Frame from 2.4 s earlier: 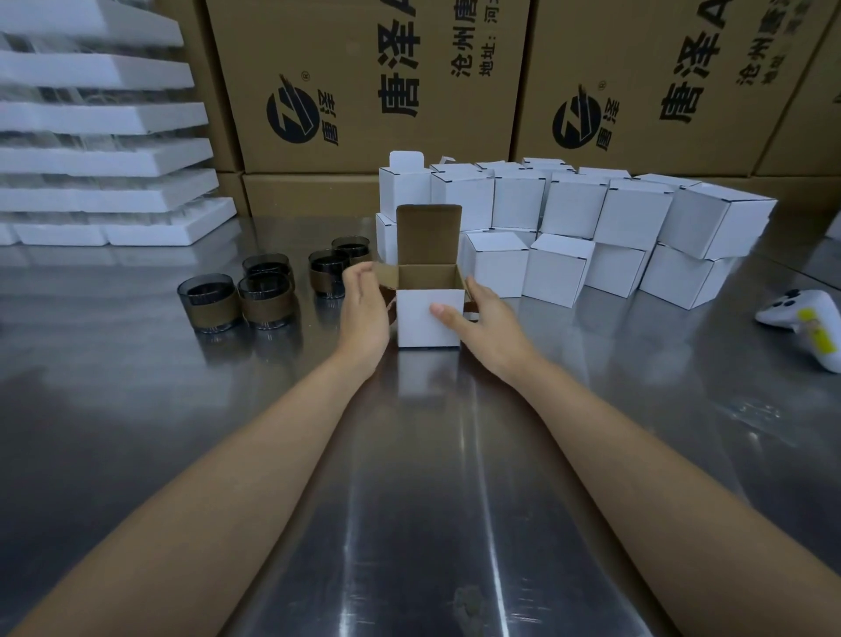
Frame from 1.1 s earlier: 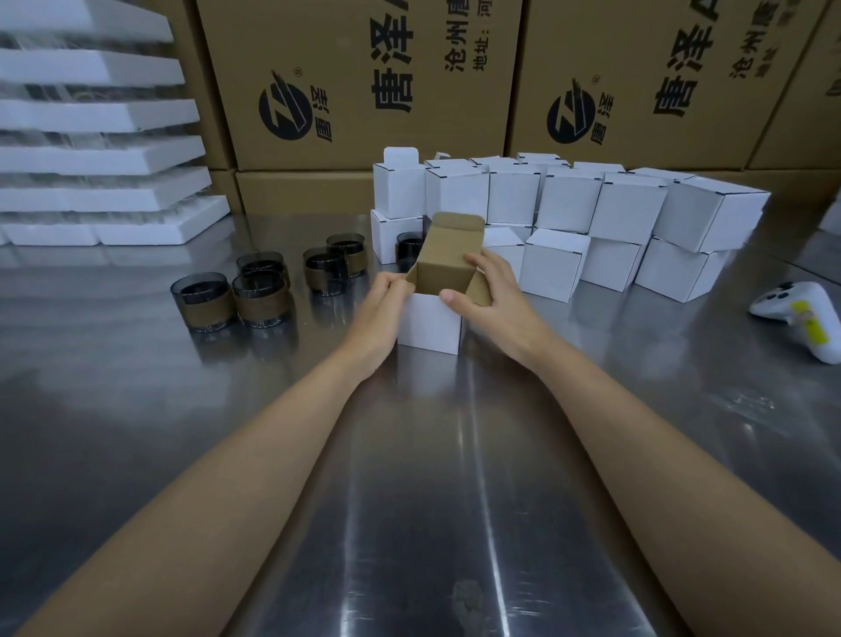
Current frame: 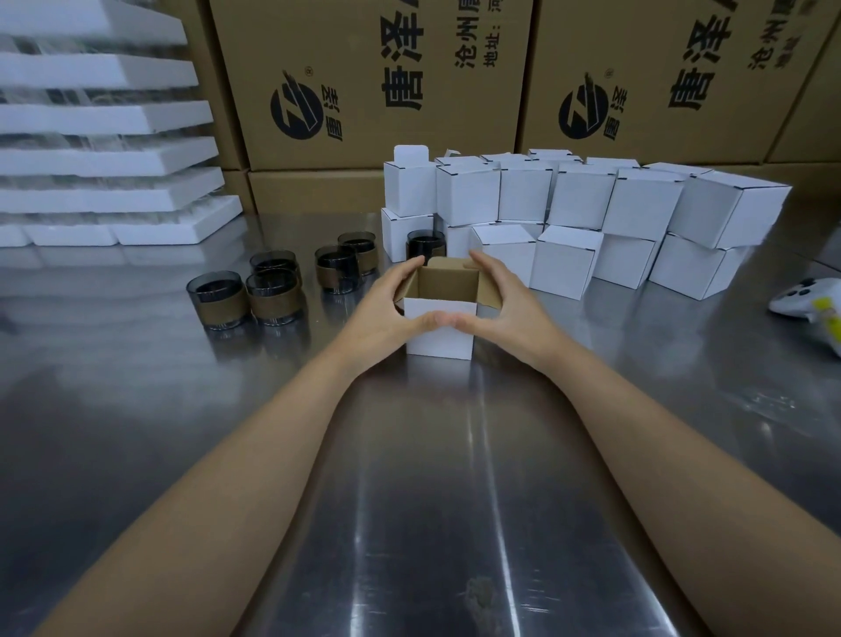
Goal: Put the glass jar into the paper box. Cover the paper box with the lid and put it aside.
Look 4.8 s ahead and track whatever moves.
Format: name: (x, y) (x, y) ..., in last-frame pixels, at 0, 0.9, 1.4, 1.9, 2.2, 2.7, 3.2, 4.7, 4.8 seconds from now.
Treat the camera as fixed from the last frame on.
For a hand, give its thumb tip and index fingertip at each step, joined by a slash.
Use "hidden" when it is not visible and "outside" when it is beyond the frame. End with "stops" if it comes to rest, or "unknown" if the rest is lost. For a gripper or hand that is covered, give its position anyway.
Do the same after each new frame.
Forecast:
white paper box: (440, 319) (453, 304) (451, 305) (452, 303) (440, 313) (440, 324) (443, 318) (444, 309) (445, 310)
dark glass jar with brown band: (276, 297) (273, 297) (397, 299) (377, 277) (350, 212) (442, 272) (433, 286) hidden hidden
left hand: (453, 312)/(427, 256) (312, 295)/(294, 275) (402, 316)/(386, 252) (403, 289)/(355, 254) (381, 225)/(331, 185) (452, 285)/(445, 261) (440, 283)/(444, 277) (418, 272)/(435, 272) (422, 275)/(436, 274)
right hand: (440, 314)/(465, 251) (453, 313)/(483, 264) (452, 311)/(484, 264) (451, 311)/(483, 263) (441, 321)/(461, 270) (439, 322)/(462, 269) (438, 321)/(463, 270) (448, 298)/(453, 266) (460, 278)/(452, 262)

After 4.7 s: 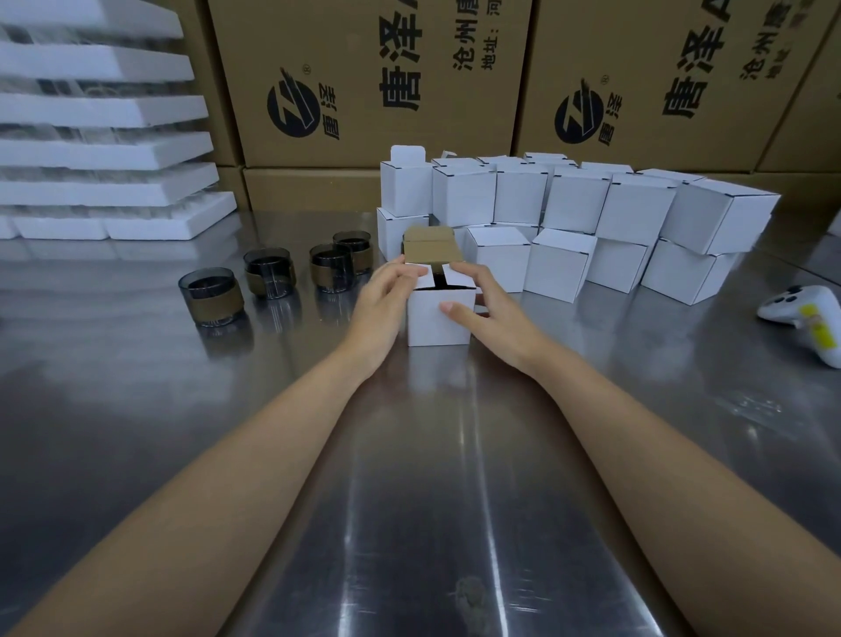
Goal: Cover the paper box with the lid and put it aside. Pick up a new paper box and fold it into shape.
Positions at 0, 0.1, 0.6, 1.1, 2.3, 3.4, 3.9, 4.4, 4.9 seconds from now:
white paper box: (439, 310) (439, 310) (438, 310) (439, 312) (440, 310) (509, 216) (512, 208) stops
left hand: (413, 272)/(430, 272) (417, 275)/(431, 275) (413, 290)/(421, 245) (412, 270)/(422, 266) (416, 290)/(437, 276) (425, 283)/(447, 283) (430, 295)/(449, 304) (413, 305)/(436, 285) (400, 225)/(417, 218)
right hand: (443, 298)/(448, 266) (455, 278)/(447, 263) (460, 279)/(465, 254) (449, 284)/(451, 256) (457, 283)/(451, 276) (513, 222)/(543, 195) (511, 255)/(519, 214) (428, 290)/(433, 281) (427, 292)/(431, 289)

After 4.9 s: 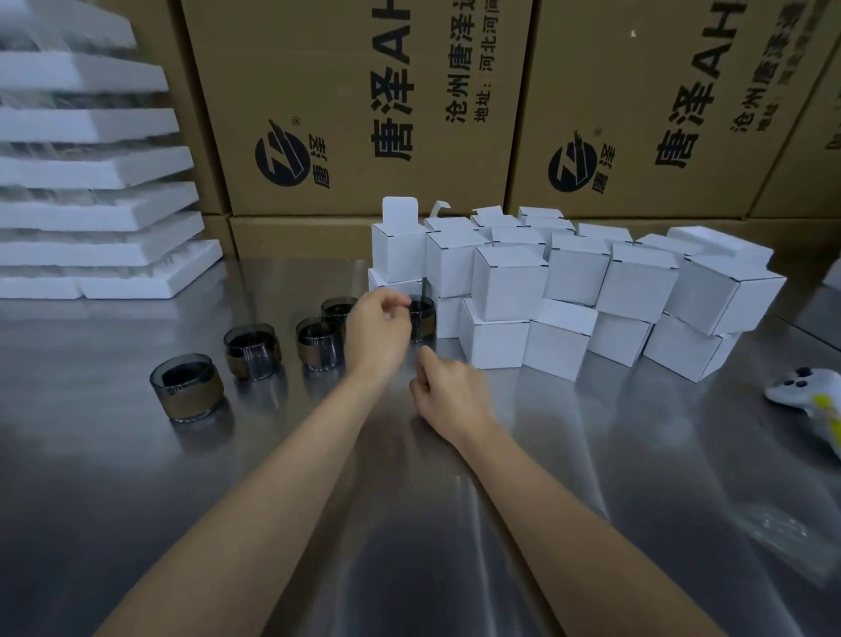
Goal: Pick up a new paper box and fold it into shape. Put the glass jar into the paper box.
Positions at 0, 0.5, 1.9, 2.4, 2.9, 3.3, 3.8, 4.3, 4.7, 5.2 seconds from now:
white paper box: (399, 211) (407, 212) (372, 247) (369, 251) (353, 121) (361, 290) (441, 394) (404, 400) (420, 411) (426, 391)
left hand: (392, 308)/(411, 300) (398, 201)/(396, 215) (423, 215)/(411, 231) (410, 219)/(401, 233) (353, 136)/(363, 115) (331, 291)/(306, 245) (374, 370)/(393, 359) (365, 338)/(377, 342) (422, 367)/(406, 333) (365, 355)/(368, 327)
right hand: (421, 377)/(425, 376) (387, 345)/(394, 343) (387, 352)/(394, 349) (389, 350)/(396, 350) (400, 348)/(406, 347) (460, 373)/(472, 385) (472, 371)/(472, 339) (450, 385)/(436, 383) (440, 383)/(436, 350) (463, 365)/(475, 344)

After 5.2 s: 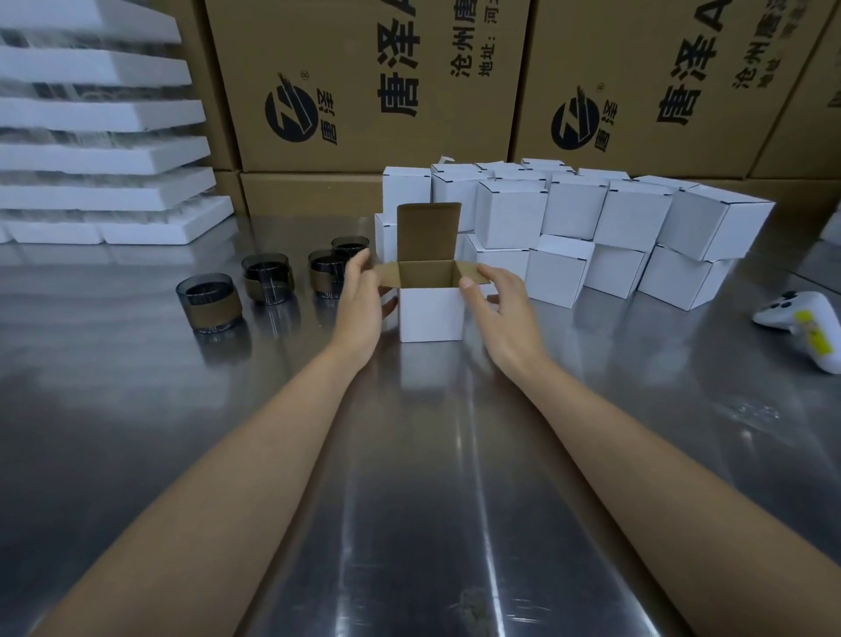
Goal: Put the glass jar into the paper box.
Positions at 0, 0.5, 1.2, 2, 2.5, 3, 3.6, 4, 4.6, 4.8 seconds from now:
white paper box: (431, 305) (430, 304) (430, 314) (426, 318) (410, 298) (395, 286) (401, 291) (417, 300) stops
dark glass jar with brown band: (422, 252) (422, 252) (422, 252) (422, 252) (422, 252) (438, 269) (462, 295) (474, 315) stops
left hand: (375, 271)/(377, 249) (409, 267)/(407, 268) (408, 285)/(418, 304) (422, 281)/(413, 284) (424, 295)/(377, 255) (410, 276)/(355, 251) (411, 272)/(375, 263) (426, 288)/(390, 265) stops
right hand: (466, 276)/(477, 264) (420, 339)/(450, 279) (441, 297)/(454, 253) (452, 291)/(454, 285) (475, 273)/(459, 274) (423, 276)/(421, 257) (449, 306)/(443, 292) (481, 271)/(474, 268) (475, 283)/(473, 299) (488, 283)/(491, 291)

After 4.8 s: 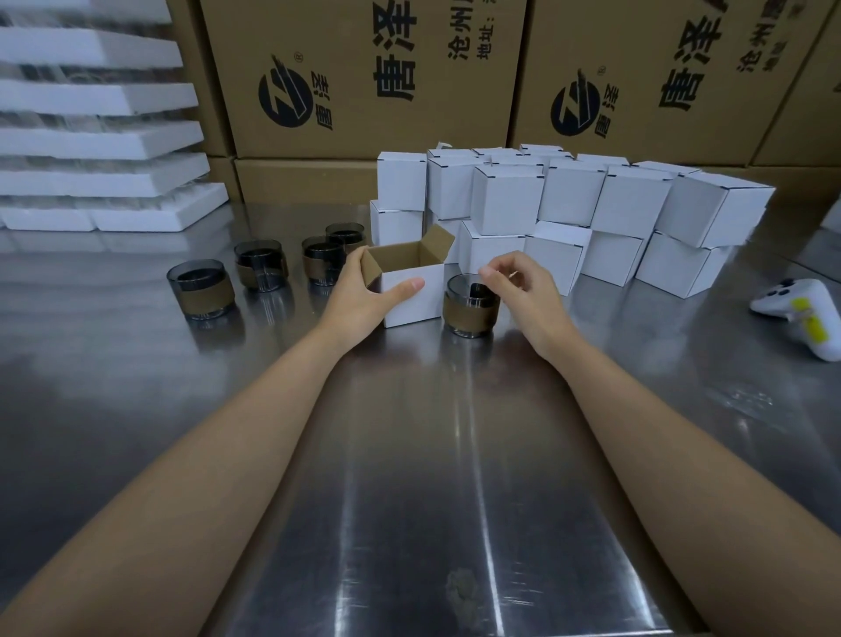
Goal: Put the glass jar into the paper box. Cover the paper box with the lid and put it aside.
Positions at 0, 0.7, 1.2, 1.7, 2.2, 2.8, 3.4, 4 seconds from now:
white paper box: (409, 285) (412, 284) (455, 312) (453, 316) (449, 312) stops
dark glass jar with brown band: (470, 306) (473, 293) (476, 214) (453, 269) (443, 281) (444, 280) (444, 280) hidden
left hand: (419, 280)/(381, 248) (420, 280)/(376, 246) (461, 312)/(439, 265) (460, 307)/(437, 260) (457, 302)/(432, 260) (458, 302)/(433, 257) (387, 264)/(402, 248) (428, 274)/(432, 256)
right hand: (483, 270)/(485, 277) (474, 280)/(477, 262) (488, 209)/(503, 203) (450, 270)/(473, 273) (455, 286)/(459, 287) (476, 263)/(465, 252) (466, 280)/(461, 285) (466, 280)/(455, 273)

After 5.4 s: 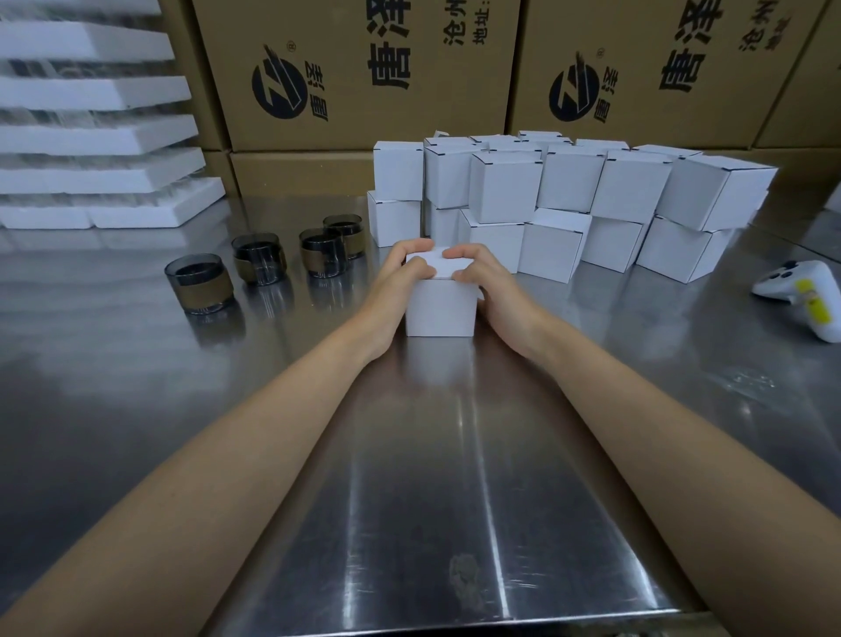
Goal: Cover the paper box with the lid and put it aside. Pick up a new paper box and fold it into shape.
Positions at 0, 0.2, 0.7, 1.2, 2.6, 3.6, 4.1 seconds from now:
white paper box: (442, 298) (441, 298) (432, 280) (433, 254) (429, 221) stops
left hand: (436, 270)/(443, 248) (436, 272)/(445, 245) (392, 249)/(393, 234) (396, 264)/(406, 229) (423, 248)/(444, 245) (496, 271)/(484, 258) unknown
right hand: (450, 275)/(438, 258) (459, 270)/(440, 258) (478, 253)/(472, 253) (441, 279)/(430, 267) (447, 255)/(439, 263) unknown

